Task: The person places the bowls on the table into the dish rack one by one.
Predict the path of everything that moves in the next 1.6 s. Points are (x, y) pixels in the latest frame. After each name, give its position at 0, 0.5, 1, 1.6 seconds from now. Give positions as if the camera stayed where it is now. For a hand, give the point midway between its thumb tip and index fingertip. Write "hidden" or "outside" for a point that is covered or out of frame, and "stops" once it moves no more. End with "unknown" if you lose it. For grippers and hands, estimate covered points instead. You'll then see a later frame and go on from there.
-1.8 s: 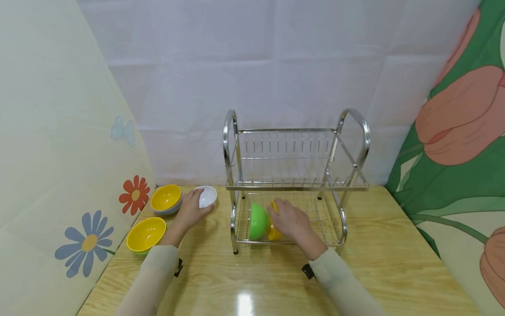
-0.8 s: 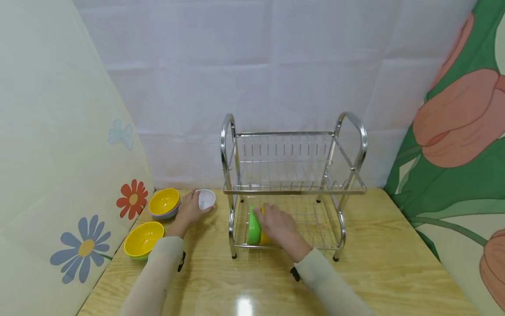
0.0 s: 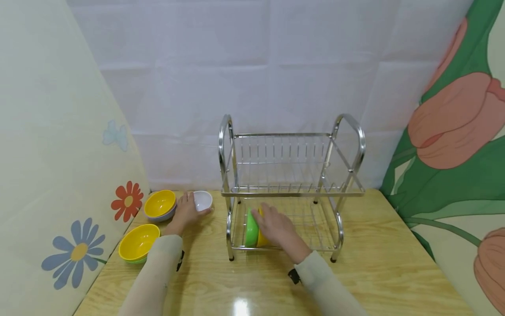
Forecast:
right hand: (259, 208) (272, 230) (359, 135) (351, 128)

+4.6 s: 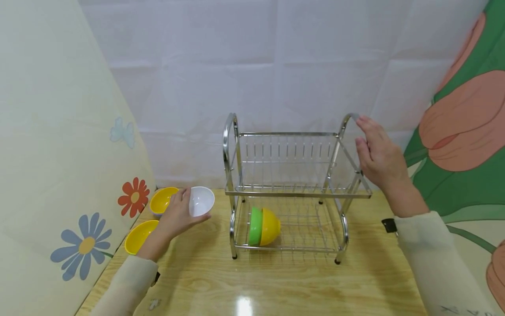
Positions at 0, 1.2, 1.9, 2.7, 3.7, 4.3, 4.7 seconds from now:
white bowl: (200, 202) (199, 208) (202, 213) (208, 218) (216, 224) (223, 227) (228, 230)
left hand: (200, 203) (200, 210) (204, 214) (209, 220) (218, 226) (225, 229) (230, 232)

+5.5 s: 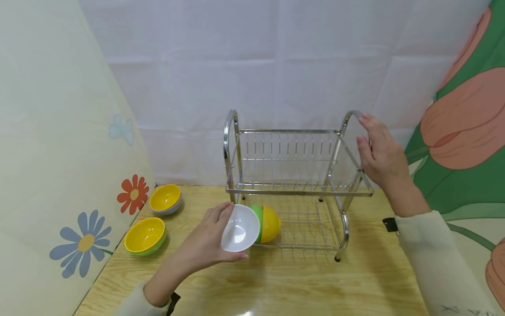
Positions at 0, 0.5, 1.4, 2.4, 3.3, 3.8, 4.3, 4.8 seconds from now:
white bowl: (239, 228) (246, 229) (259, 232) (273, 237) (284, 247) (288, 248) stops
left hand: (243, 231) (249, 232) (262, 234) (275, 239) (288, 250) (291, 251) stops
right hand: (365, 126) (366, 126) (366, 125) (366, 126) (367, 126) (365, 127) (372, 135) (368, 164)

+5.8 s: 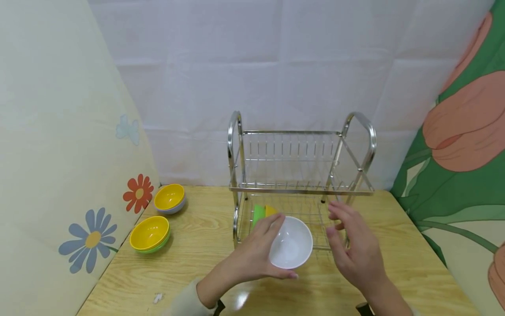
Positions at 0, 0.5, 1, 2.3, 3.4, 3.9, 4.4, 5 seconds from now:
white bowl: (290, 242) (291, 240) (292, 238) (293, 237) (305, 227) (306, 225) stops
left hand: (294, 246) (294, 244) (295, 241) (295, 241) (275, 234) (252, 234) (223, 229) (195, 220)
right hand: (334, 220) (317, 223) (307, 224) (301, 220) (310, 210) (310, 208) (309, 206) (303, 205)

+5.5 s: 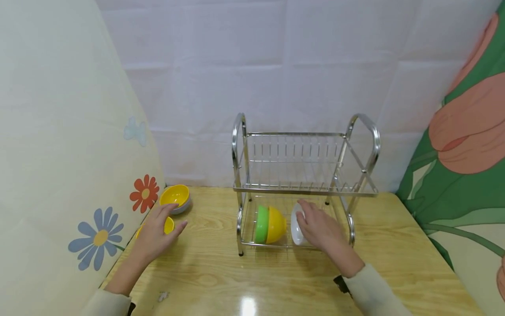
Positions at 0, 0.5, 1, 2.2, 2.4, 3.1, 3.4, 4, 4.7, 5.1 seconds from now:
white bowl: (301, 225) (298, 225) (295, 226) (288, 227) (287, 227) stops
left hand: (182, 216) (170, 217) (164, 218) (155, 225) (155, 226) (157, 227) stops
right hand: (302, 207) (297, 207) (292, 208) (283, 208) (281, 209) stops

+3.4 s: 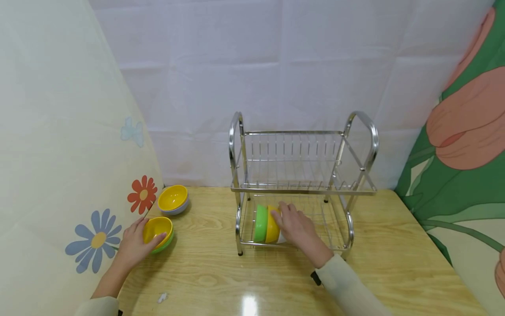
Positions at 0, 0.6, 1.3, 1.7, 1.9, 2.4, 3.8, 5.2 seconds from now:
yellow bowl: (157, 232) (157, 232) (158, 231) (157, 232) (157, 232) (158, 232) (164, 226) (179, 219)
left hand: (156, 229) (156, 230) (156, 233) (156, 232) (156, 232) (156, 232) (161, 227) (175, 218)

